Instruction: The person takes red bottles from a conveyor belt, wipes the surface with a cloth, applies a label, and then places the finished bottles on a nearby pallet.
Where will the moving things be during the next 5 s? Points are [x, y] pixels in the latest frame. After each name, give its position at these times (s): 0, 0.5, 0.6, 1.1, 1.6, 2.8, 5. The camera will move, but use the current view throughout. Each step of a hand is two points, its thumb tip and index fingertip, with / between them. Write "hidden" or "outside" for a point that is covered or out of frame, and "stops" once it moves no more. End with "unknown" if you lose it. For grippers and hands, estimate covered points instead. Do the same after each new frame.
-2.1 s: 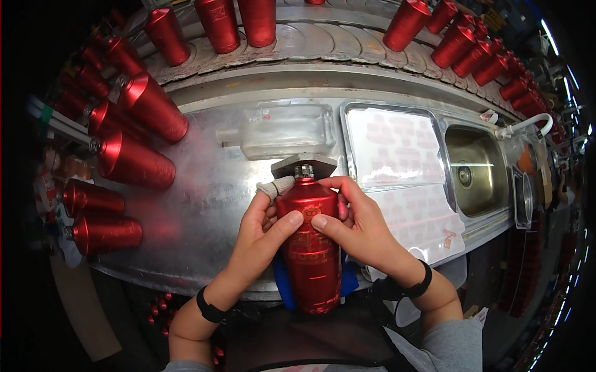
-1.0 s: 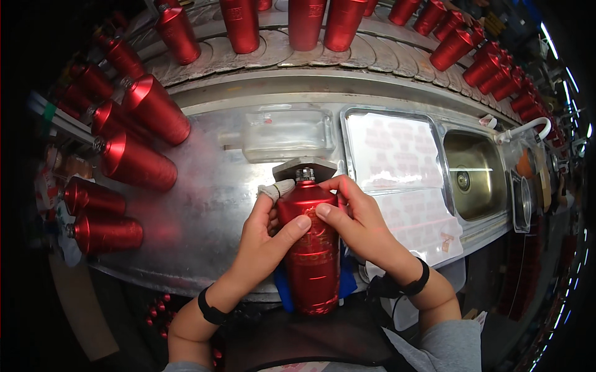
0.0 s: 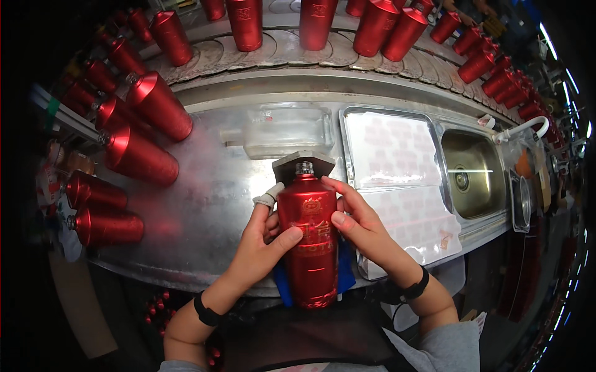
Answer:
left hand: [301, 230]/[281, 187] [301, 231]/[281, 187] [304, 232]/[282, 188] [302, 241]/[281, 195] [305, 225]/[284, 189] [294, 226]/[282, 195] [288, 263]/[287, 227]
right hand: [327, 219]/[327, 179] [321, 229]/[330, 179] [317, 232]/[329, 179] [326, 234]/[334, 185] [325, 223]/[332, 186] [343, 209]/[334, 197] [359, 213]/[363, 202]

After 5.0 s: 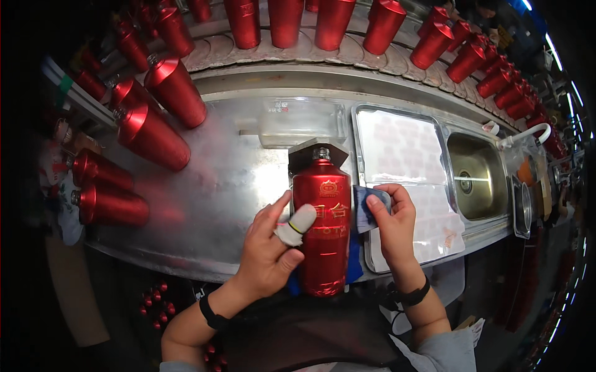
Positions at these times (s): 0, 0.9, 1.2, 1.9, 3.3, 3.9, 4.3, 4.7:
blue-grey cloth-covered scraper: [370, 206] [362, 232] [362, 236] hidden [370, 232] [374, 215] [360, 215] [352, 264]
left hand: [302, 243]/[301, 210] [308, 246]/[307, 213] [310, 243]/[307, 211] [333, 236]/[329, 208] [324, 240]/[321, 217] [304, 215]/[304, 192] [314, 301]/[296, 222] [311, 291]/[301, 233]
right hand: [369, 200]/[372, 190] [350, 206]/[356, 205] [351, 204]/[354, 207] [338, 218]/[346, 209] [371, 212]/[366, 207] [367, 217]/[383, 195] [362, 220]/[368, 210] [355, 271]/[352, 261]

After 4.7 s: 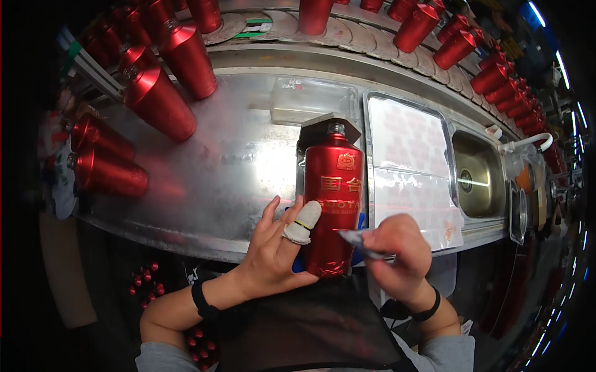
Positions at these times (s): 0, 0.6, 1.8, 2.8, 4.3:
red bottle with gold lettering: [332, 205] [324, 192] [304, 189] [304, 179] [296, 169]
blue-grey cloth-covered scraper: [363, 245] [296, 239] [364, 212] [348, 190] hidden
left hand: [316, 273]/[314, 210] [318, 271]/[292, 200] [321, 268]/[310, 186] [300, 259]/[305, 179] [274, 232]/[279, 180]
right hand: [365, 253]/[366, 241] [313, 260]/[297, 242] [360, 197]/[373, 191] [344, 192]/[356, 186] [383, 237]/[383, 233]

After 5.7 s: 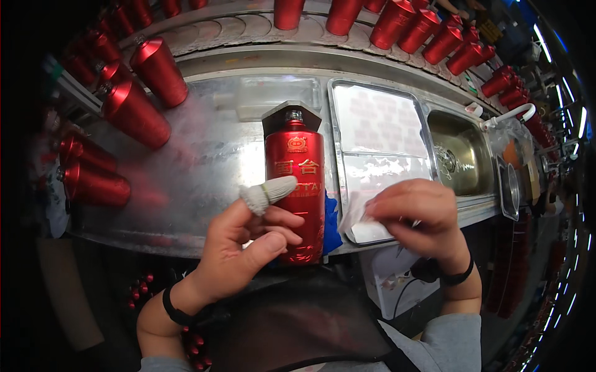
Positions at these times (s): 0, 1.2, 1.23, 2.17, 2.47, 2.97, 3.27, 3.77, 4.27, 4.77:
small gold square decal label: [359, 218] [298, 222] [297, 221] [299, 222] [299, 221] [300, 221] [301, 221] stops
left hand: [279, 238]/[279, 182] [284, 233]/[257, 180] stops
right hand: [387, 217]/[378, 207] [314, 221]/[320, 212] [313, 221]/[319, 211] [307, 238]/[328, 214] stops

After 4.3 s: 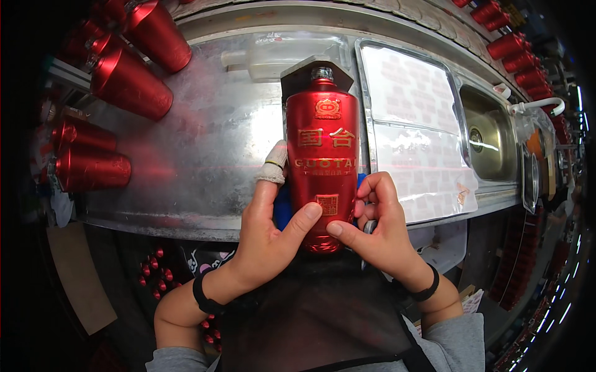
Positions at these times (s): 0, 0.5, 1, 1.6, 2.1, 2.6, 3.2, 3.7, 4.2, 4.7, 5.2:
blue-grey cloth-covered scraper: [370, 226] [372, 226] [372, 225] hidden hidden [389, 203] [352, 222] [314, 258] [361, 235] [386, 233] [386, 232]
left hand: [317, 209]/[283, 146] [323, 225]/[283, 149] [325, 226]/[283, 151] [309, 212]/[282, 149] [313, 222]/[285, 155] [325, 228]/[284, 153] [321, 228]/[283, 153] [297, 224]/[282, 163] [308, 227]/[285, 165] [334, 252]/[336, 225] [319, 232]/[317, 201]
right hand: [330, 226]/[362, 195] [331, 227]/[363, 196] [331, 224]/[361, 195] [352, 210]/[365, 193] [338, 226]/[361, 194] [381, 206]/[401, 164] [364, 230]/[356, 224] [325, 279]/[309, 273] [355, 242]/[365, 233] [377, 226]/[392, 213] [376, 228]/[392, 219]

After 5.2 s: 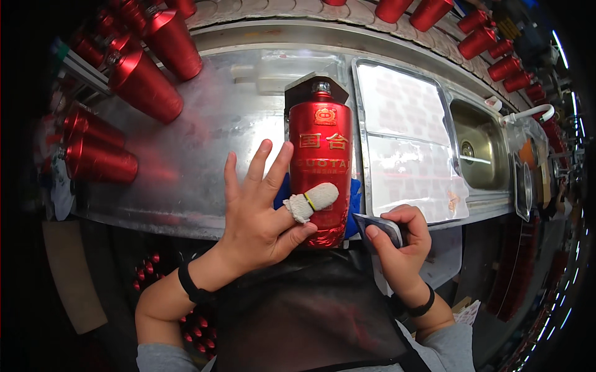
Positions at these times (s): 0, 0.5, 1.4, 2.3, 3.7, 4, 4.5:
red bottle with gold lettering: [320, 170] [318, 170] [317, 171] [319, 170] [322, 171] [327, 166] [218, 217]
blue-grey cloth-covered scraper: [378, 230] [367, 234] [311, 241] [368, 230] [383, 229] hidden hidden
small gold square decal label: hidden hidden [326, 202] [325, 196] [335, 194] [336, 188] hidden
left hand: [314, 227]/[313, 199] [318, 223]/[325, 196] [282, 252]/[285, 219] [312, 244]/[318, 213] [267, 134]/[278, 125] [329, 84]/[334, 99] [142, 161]/[159, 156]
right hand: [369, 225]/[384, 217] [359, 232]/[374, 223] [323, 264]/[305, 256] [366, 223]/[380, 214] [388, 216]/[391, 206] [333, 235]/[356, 188] [300, 257]/[278, 192]

